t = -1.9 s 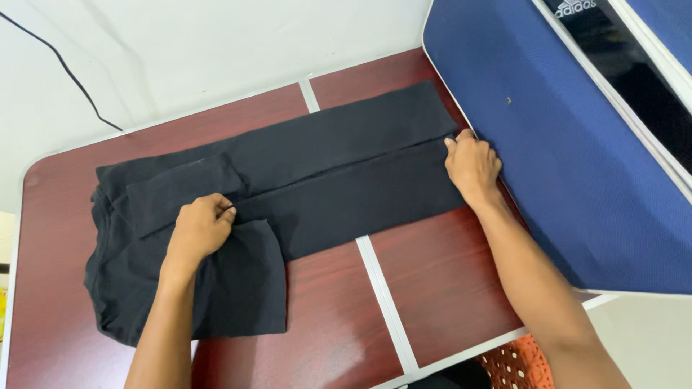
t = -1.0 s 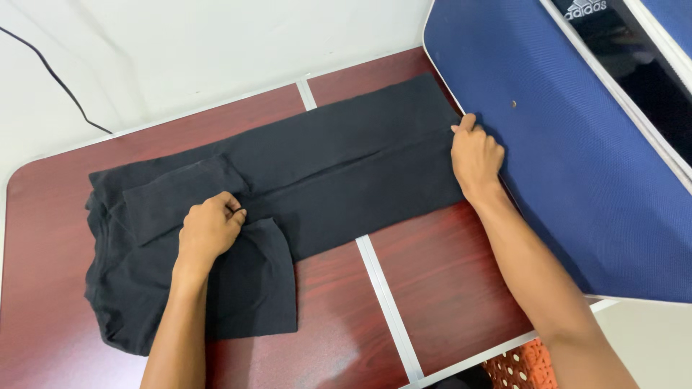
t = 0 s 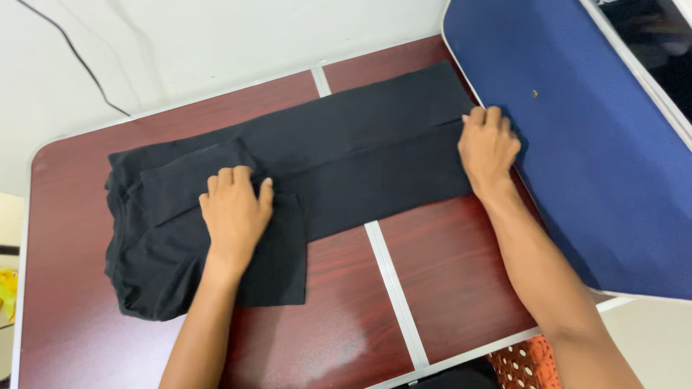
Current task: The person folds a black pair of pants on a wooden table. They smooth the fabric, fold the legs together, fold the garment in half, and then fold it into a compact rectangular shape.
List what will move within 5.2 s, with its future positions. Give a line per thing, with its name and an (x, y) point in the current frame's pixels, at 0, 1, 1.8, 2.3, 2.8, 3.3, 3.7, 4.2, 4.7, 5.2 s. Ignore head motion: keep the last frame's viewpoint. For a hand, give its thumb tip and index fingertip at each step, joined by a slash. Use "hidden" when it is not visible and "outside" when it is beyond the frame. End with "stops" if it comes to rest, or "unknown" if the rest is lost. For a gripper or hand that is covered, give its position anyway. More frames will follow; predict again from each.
left hand: (269, 184)/(252, 178) (360, 235)/(341, 191) stops
right hand: (465, 115)/(477, 119) (451, 161)/(461, 132) (495, 165)/(505, 169) (506, 174)/(518, 177) (495, 166)/(502, 166) (366, 227)/(365, 174) (451, 164)/(475, 127) (406, 199)/(407, 154) (433, 202)/(450, 162) (403, 221)/(402, 173)

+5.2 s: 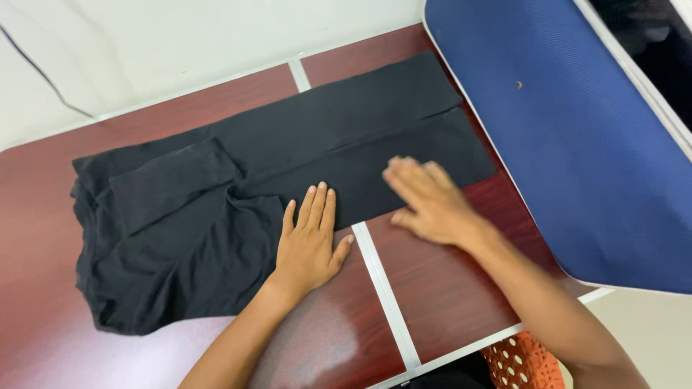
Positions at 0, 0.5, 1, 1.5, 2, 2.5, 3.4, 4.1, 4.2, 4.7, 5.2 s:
black garment: (274, 184) (279, 183) (282, 180) (281, 176) (284, 172) (285, 168) (275, 174) (281, 173) (286, 172) stops
left hand: (350, 236)/(329, 192) (346, 207)/(335, 171) (341, 206)/(314, 170) (283, 226)/(245, 189) (189, 236)/(175, 208) (128, 235)/(97, 236) (94, 250)/(104, 256) (84, 253)/(78, 259) (97, 250)/(87, 259) (103, 244)/(91, 252) (101, 245)/(88, 253)
right hand: (394, 221)/(391, 171) (361, 188)/(355, 157) (347, 195)/(343, 155) (418, 165)/(429, 127) (417, 163)/(428, 124) (396, 161)/(410, 124) (126, 205)/(121, 188) (150, 137)/(160, 130) (159, 142)/(169, 132) (157, 117)/(168, 111) (192, 126)/(203, 117)

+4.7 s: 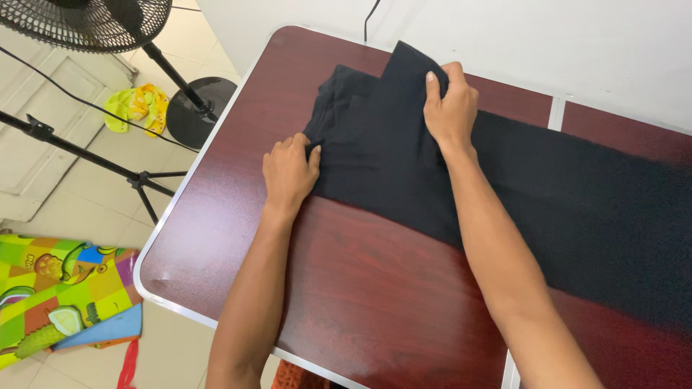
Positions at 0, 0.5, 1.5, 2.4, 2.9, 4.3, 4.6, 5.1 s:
left hand: (318, 147)/(307, 147) (316, 147)/(304, 146) (315, 145)/(301, 150) (316, 142)/(301, 149) (316, 145)/(301, 150) (302, 138)/(289, 145) (287, 128)/(277, 140) (320, 143)/(315, 138)
right hand: (427, 79)/(435, 79) (437, 101)/(450, 99) (436, 108)/(448, 93) (454, 112)/(452, 109) (411, 89)/(418, 85) (454, 106)/(465, 114) (452, 107)/(465, 120) (445, 111)/(464, 119)

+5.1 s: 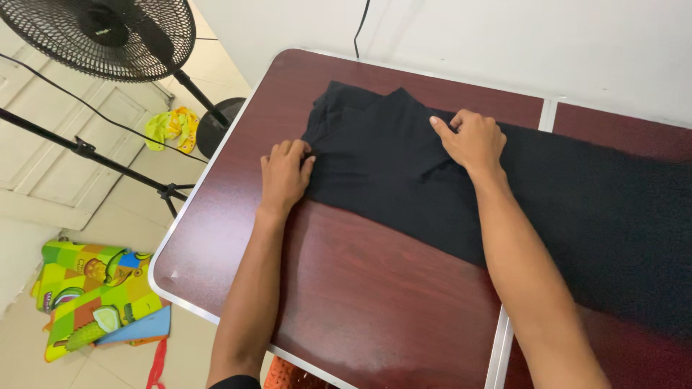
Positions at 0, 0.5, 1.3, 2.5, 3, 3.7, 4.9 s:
left hand: (312, 158)/(308, 153) (318, 156)/(315, 147) (467, 188)/(462, 182) (465, 189)/(468, 185) (513, 235)/(517, 206) (500, 263)/(499, 211) (486, 257)/(482, 208)
right hand: (434, 122)/(455, 129) (440, 123)/(455, 129) (556, 211)/(571, 214) (691, 206)/outside (624, 202)/(625, 206) (610, 284)/(642, 251) outside

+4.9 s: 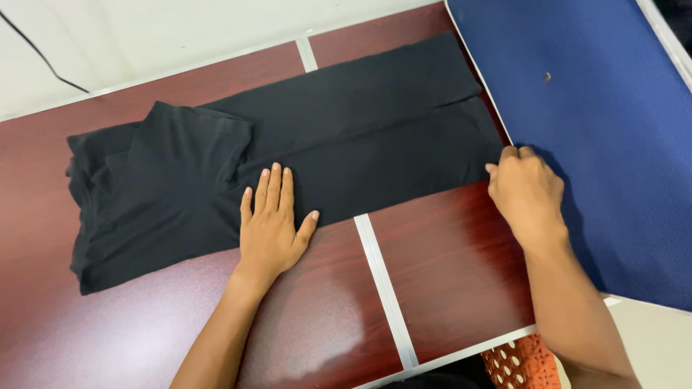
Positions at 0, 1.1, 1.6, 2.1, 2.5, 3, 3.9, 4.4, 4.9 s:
black garment: (281, 162) (281, 162) (283, 169) (288, 162) (292, 160) (291, 174) (305, 170) (305, 167) (288, 164)
left hand: (313, 212)/(284, 172) (314, 213)/(285, 171) (314, 218)/(285, 173) (319, 215)/(286, 173) (318, 213)/(288, 172) (326, 238)/(290, 193) (160, 148)/(156, 132) (171, 147)/(150, 131) (120, 181)/(117, 168)
right hand: (492, 166)/(510, 167) (509, 167)/(520, 162) (307, 221)/(296, 175) (387, 174)/(378, 137) (425, 149)/(421, 117) (424, 163)/(418, 131) (234, 158)/(241, 144) (237, 155)/(247, 141) (221, 159)/(211, 136)

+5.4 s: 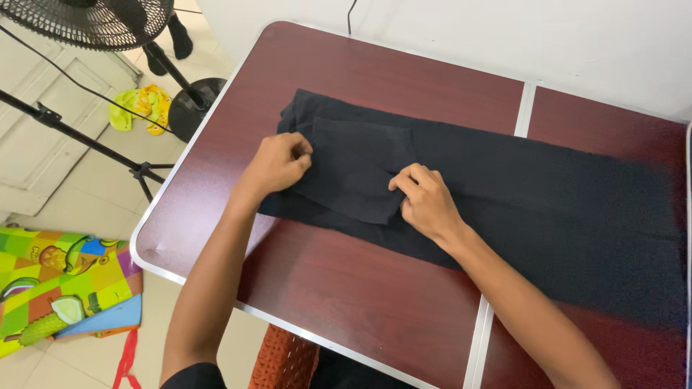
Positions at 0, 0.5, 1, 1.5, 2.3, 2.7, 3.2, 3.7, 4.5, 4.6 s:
left hand: (307, 159)/(307, 152) (328, 139)/(315, 143) (329, 137)/(314, 142) (323, 129)/(310, 123) (334, 112)/(323, 93) (328, 114)/(321, 89) (335, 116)/(328, 96) (353, 168)/(351, 162) (359, 159)/(352, 157) (358, 162)/(349, 157)
right hand: (412, 195)/(393, 188) (421, 189)/(407, 182) (416, 192)/(404, 191) (403, 142)/(419, 129) (402, 139)/(421, 118) (412, 152)/(428, 128) (411, 159)/(432, 130) (395, 193)/(406, 191) (399, 177)/(409, 182) (396, 177)/(416, 174)

